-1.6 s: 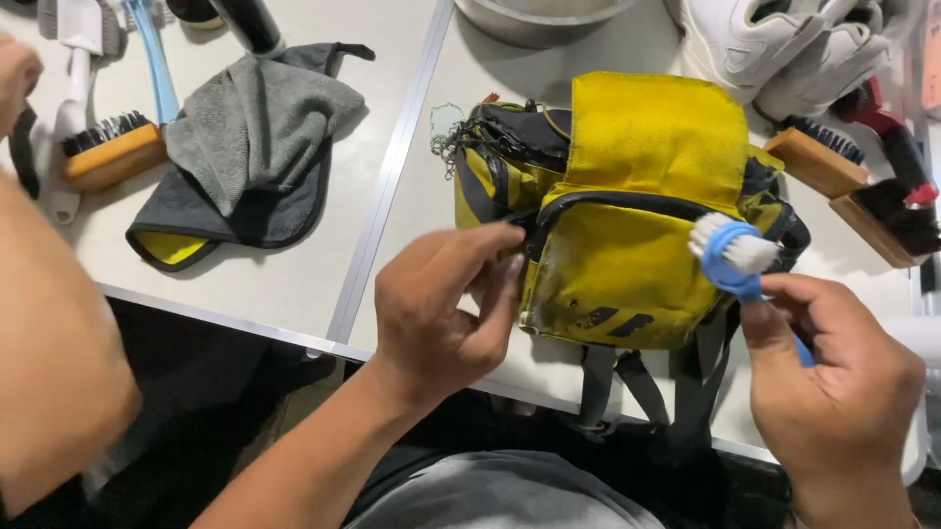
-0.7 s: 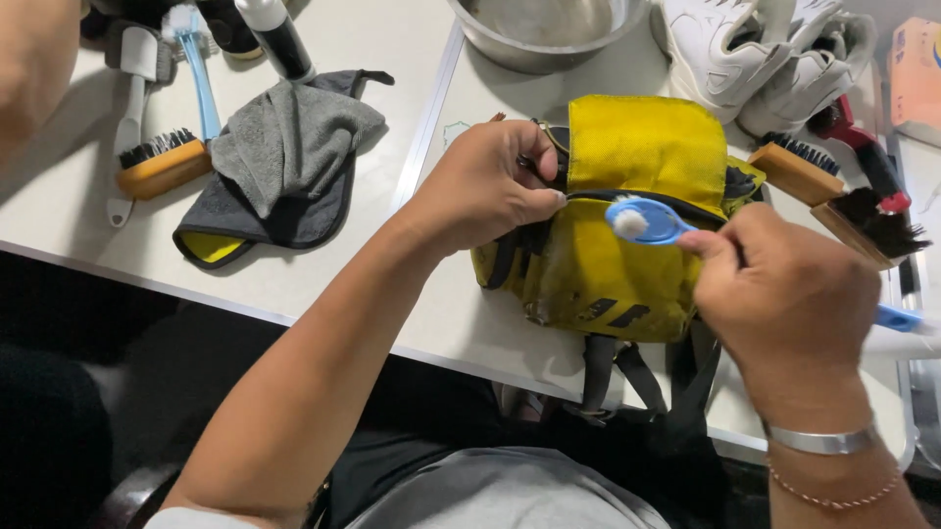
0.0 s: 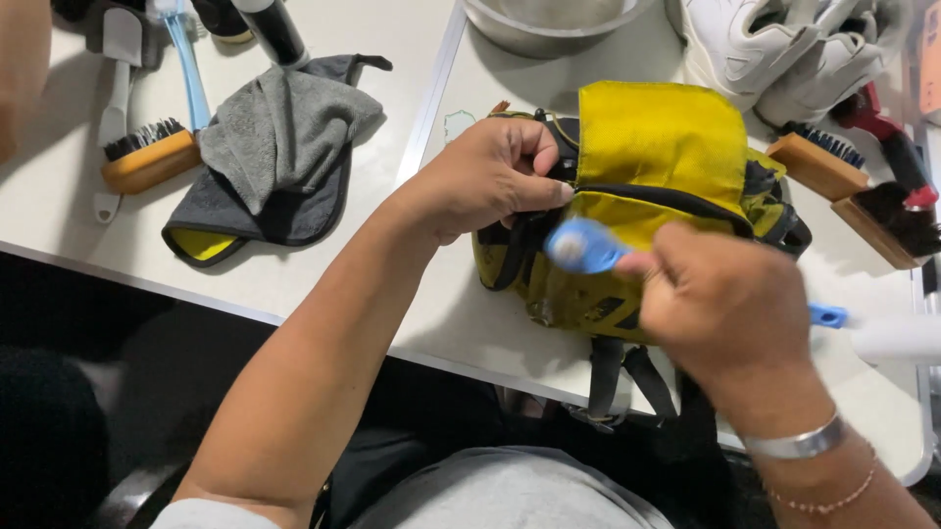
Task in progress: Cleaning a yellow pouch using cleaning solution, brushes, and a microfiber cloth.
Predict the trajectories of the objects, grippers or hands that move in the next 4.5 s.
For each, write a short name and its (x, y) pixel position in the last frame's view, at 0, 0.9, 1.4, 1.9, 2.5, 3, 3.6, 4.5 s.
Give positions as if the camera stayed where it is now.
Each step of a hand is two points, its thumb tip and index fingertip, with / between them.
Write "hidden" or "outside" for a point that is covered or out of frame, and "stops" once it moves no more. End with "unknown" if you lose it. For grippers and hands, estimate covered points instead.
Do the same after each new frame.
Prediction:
blue double-sided brush: (647, 266) (655, 264) (627, 326) (617, 332) (591, 326) (645, 285) (647, 295) (639, 332)
left hand: (569, 191)/(536, 177) (568, 191)/(524, 180) (571, 190)/(519, 179) stops
right hand: (628, 253)/(671, 304) (653, 241)/(698, 311) (616, 309)/(651, 361) (595, 321)/(633, 360) (570, 315)/(606, 354) (639, 260)/(674, 327) (634, 277)/(669, 333) (623, 318)/(654, 361)

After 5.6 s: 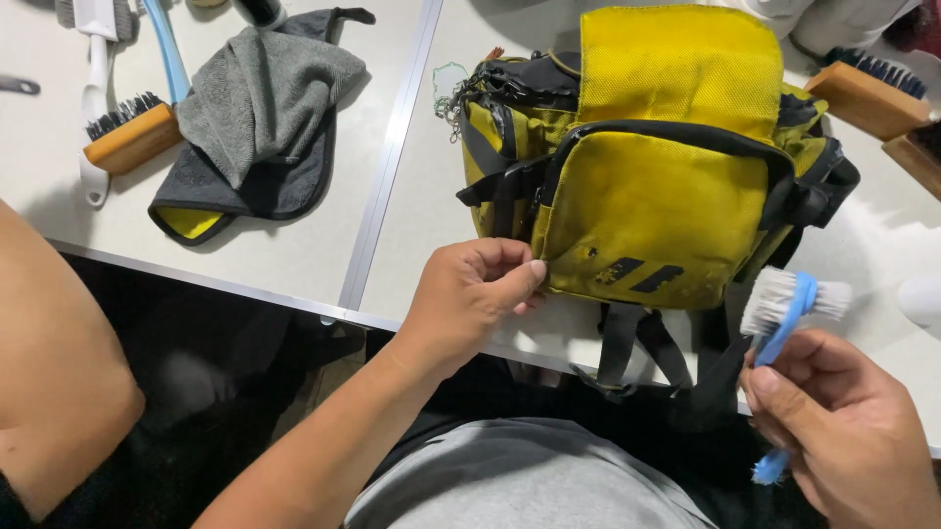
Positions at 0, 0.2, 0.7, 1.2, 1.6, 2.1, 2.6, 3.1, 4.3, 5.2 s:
yellow pouch with black straps: (654, 165) (655, 156) (657, 154) (661, 154) (662, 153) (654, 147) (649, 151) (648, 155) (674, 161) (668, 173)
blue double-sided brush: (769, 360) (768, 349) (754, 336) (741, 324) (792, 322) (677, 305) (657, 305) (720, 314) (685, 306) (706, 235)
left hand: (542, 266)/(541, 291) (546, 259)/(546, 262) (539, 250)/(540, 252) (552, 261)/(539, 253) (562, 266)/(545, 254) (558, 266)/(552, 259) (556, 268)/(547, 261) (552, 273)/(540, 262) (553, 273)/(543, 268) (551, 276)/(544, 273)
right hand: (755, 374)/(759, 351) (752, 361)/(754, 344) (737, 352)/(753, 337) (724, 347)/(744, 329) (749, 314)/(777, 313) (633, 281)/(711, 343) (622, 290)/(691, 353) (693, 303)/(756, 360) (652, 297)/(723, 358) (656, 206)/(748, 294)

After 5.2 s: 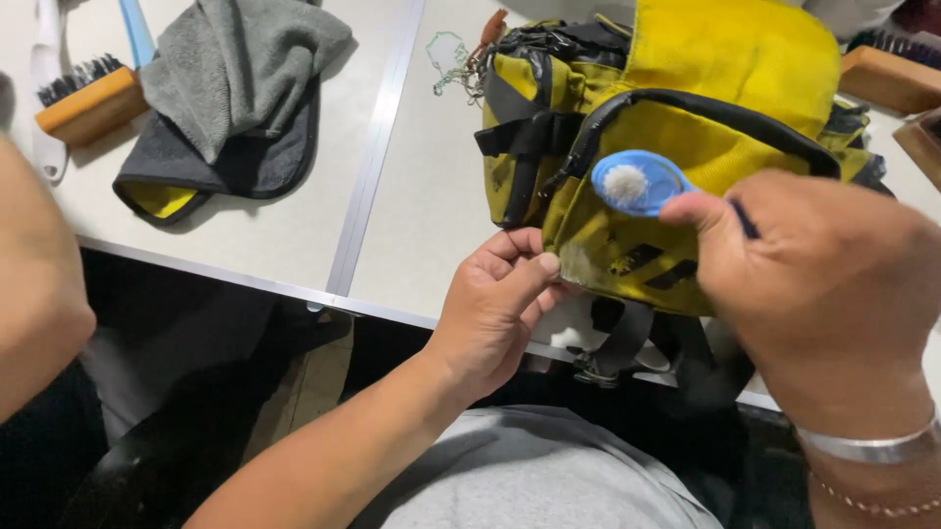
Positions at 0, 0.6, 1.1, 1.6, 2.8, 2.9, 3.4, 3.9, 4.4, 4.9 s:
yellow pouch with black straps: (684, 147) (682, 144) (682, 146) (683, 147) (683, 150) (682, 148) (685, 150) (683, 149) (687, 145) (677, 166)
blue double-sided brush: (720, 213) (704, 231) (710, 274) (689, 308) (713, 294) (690, 277) (705, 278) (662, 303) (709, 251) outside
left hand: (556, 256)/(548, 253) (556, 254)/(549, 248) (551, 251)/(545, 246) (547, 248)/(540, 242) (547, 254)/(537, 248) (552, 252)/(543, 247) (548, 260)/(541, 249) (541, 258)/(535, 249) (543, 259)/(538, 249) (535, 259)/(528, 247)
right hand: (668, 182)/(762, 275) (664, 221)/(746, 294) (686, 268)/(763, 336) (647, 301)/(720, 359) (678, 295)/(744, 355) (640, 269)/(698, 328) (666, 264)/(738, 336) (617, 289)/(688, 352) (653, 249)/(721, 325) (921, 267)/outside

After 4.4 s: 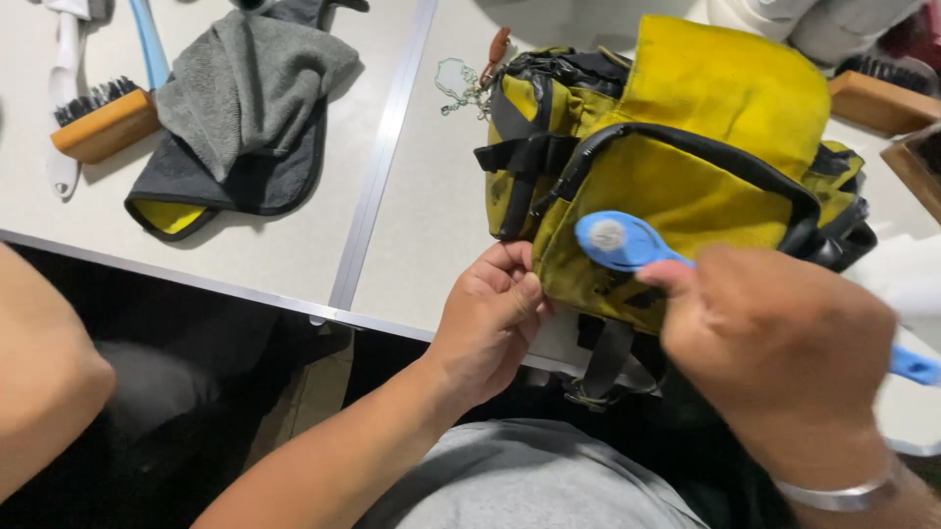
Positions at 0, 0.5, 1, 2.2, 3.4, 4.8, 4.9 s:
yellow pouch with black straps: (676, 170) (668, 189) (652, 204) (658, 176) (649, 121) (656, 145) (654, 146)
blue double-sided brush: (698, 273) outside (866, 237) (866, 250) stops
gray microfiber cloth: hidden hidden hidden hidden (703, 207) (706, 272) (711, 272)
left hand: (540, 279)/(536, 268) (533, 278)/(526, 266) (502, 278)/(493, 261) (498, 247)/(497, 235) (525, 255)/(526, 254) (524, 271)/(519, 251) (524, 272)/(519, 250)
right hand: (647, 268)/(714, 343) (904, 287)/outside (849, 250)/(881, 239) (849, 255)/(866, 214) (549, 292)/(547, 210) (620, 256)/(614, 225) (609, 253)/(602, 220)

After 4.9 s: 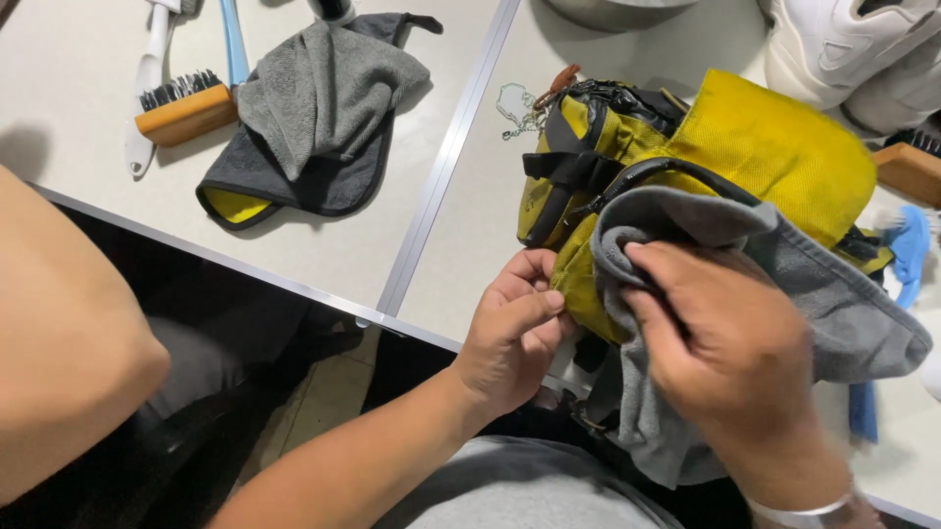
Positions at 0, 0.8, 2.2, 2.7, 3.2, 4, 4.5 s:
yellow pouch with black straps: (698, 191) (694, 193) (678, 231) (708, 240) (704, 234) (685, 224) (681, 225)
gray microfiber cloth: (743, 316) (701, 288) outside hidden hidden hidden hidden
white foam pump bottle: (932, 373) (932, 373) (932, 373) (932, 373) outside (657, 372) (657, 377)
left hand: (558, 294)/(554, 273) (559, 292)/(556, 271) (564, 303)/(544, 266) (565, 293)/(547, 269) (579, 306)/(559, 273) (588, 316)/(565, 286) (584, 313)/(561, 285)
right hand: (643, 286)/(641, 254) (599, 309)/(577, 290) outside outside outside/(933, 445) (612, 389)/(661, 302) (613, 399)/(698, 291)

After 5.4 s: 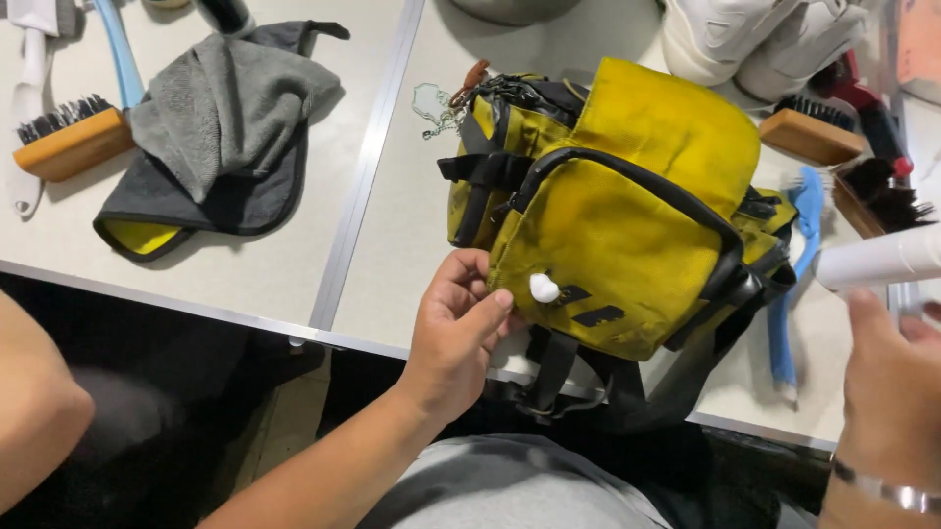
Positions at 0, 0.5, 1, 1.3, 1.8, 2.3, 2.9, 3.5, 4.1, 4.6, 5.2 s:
blue double-sided brush: (794, 276) (815, 267) (728, 371) (659, 377) (674, 389) (671, 386) (618, 277) (643, 285) (632, 348) (617, 280) (573, 310)
left hand: (509, 293)/(495, 275) (515, 299)/(495, 274) (519, 282)/(508, 297) (506, 277)/(507, 294) (506, 277)/(512, 287) (498, 267)/(509, 280) (493, 269)/(504, 282) (490, 267)/(507, 273) (483, 263)/(500, 272) (484, 262)/(500, 272) (497, 271)/(495, 275)
right hand: (858, 286)/(910, 308) (810, 298)/(839, 254) (743, 425)/(728, 389) (655, 381)/(654, 338) (703, 472)/(670, 364) (727, 447)/(667, 361) (651, 313)/(611, 261) (668, 335)/(632, 274) (688, 420)/(627, 324) (649, 323)/(603, 261) (628, 359)/(560, 296)

